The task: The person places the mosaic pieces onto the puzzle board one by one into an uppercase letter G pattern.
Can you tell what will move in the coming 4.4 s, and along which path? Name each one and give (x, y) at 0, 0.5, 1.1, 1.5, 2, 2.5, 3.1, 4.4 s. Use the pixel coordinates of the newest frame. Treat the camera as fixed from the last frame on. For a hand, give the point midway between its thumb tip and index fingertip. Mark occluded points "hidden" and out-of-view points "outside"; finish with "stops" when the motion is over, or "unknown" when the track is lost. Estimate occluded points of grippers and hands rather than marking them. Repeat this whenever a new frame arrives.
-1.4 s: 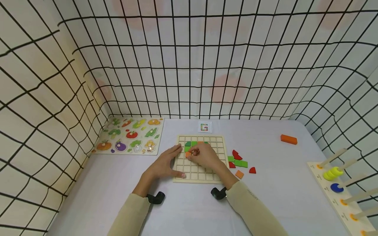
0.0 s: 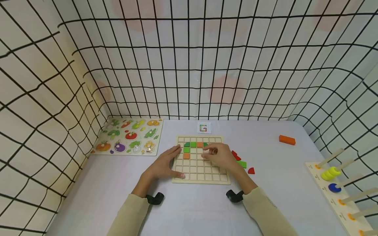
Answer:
green square tile: (243, 165) (243, 165) (243, 165) (243, 164) (243, 164) (239, 160) (220, 157) (188, 161)
right hand: (205, 152) (226, 155) (242, 160) (246, 165) (247, 165) (243, 161) (223, 159) (191, 161)

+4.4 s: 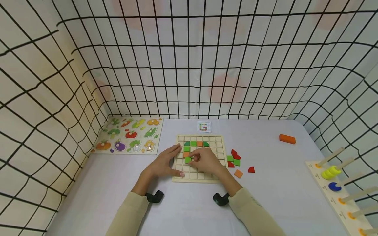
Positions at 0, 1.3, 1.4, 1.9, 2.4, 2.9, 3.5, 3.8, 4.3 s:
right hand: (191, 160) (192, 160) (194, 159) (209, 154) (227, 153) (236, 152) stops

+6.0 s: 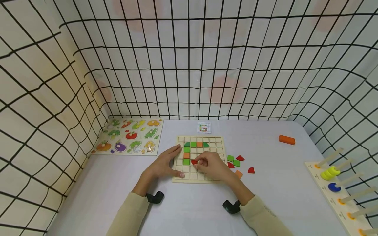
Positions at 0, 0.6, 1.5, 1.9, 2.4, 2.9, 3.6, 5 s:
red quarter-circle tile: (194, 162) (187, 168) stops
green square tile: (237, 163) (237, 163) (237, 163) (237, 163) hidden hidden (236, 163) (227, 161)
right hand: (197, 164) (189, 169) (190, 168) (199, 165) (220, 160) (235, 160) (239, 164) (229, 162)

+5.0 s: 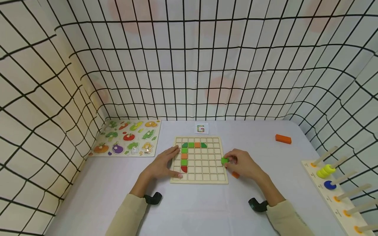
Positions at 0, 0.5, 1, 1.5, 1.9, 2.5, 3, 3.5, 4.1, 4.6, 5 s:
green square tile: (224, 161) (212, 164) (200, 166) (192, 168) stops
orange square tile: (236, 175) (236, 175) (236, 175) (236, 175) (236, 175) (236, 175) (236, 175) (236, 175) (235, 173) (235, 170) (230, 164)
right hand: (227, 162) (214, 166) (202, 167) (195, 169) (194, 170) (199, 166) (216, 163) (234, 167) (239, 173) (238, 170) (234, 165)

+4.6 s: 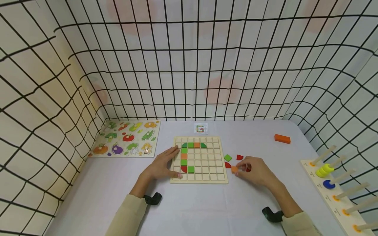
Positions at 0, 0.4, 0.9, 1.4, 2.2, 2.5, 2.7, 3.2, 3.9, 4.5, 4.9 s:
orange square tile: (234, 170) (230, 164) (217, 163) (205, 167) (198, 169) stops
right hand: (238, 170) (233, 165) (220, 165) (208, 168) (202, 170) (202, 170) (202, 169) (212, 165) (236, 159) (241, 158) (241, 158)

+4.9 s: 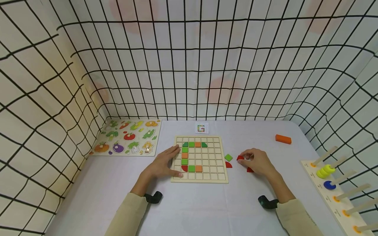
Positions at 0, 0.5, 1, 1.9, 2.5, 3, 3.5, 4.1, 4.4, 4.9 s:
red quarter-circle tile: (240, 158) (235, 158) (222, 160) (208, 167) stops
right hand: (242, 159) (236, 159) (223, 161) (208, 168) (207, 169) (208, 168) (219, 162) (232, 156) (235, 156) (236, 157)

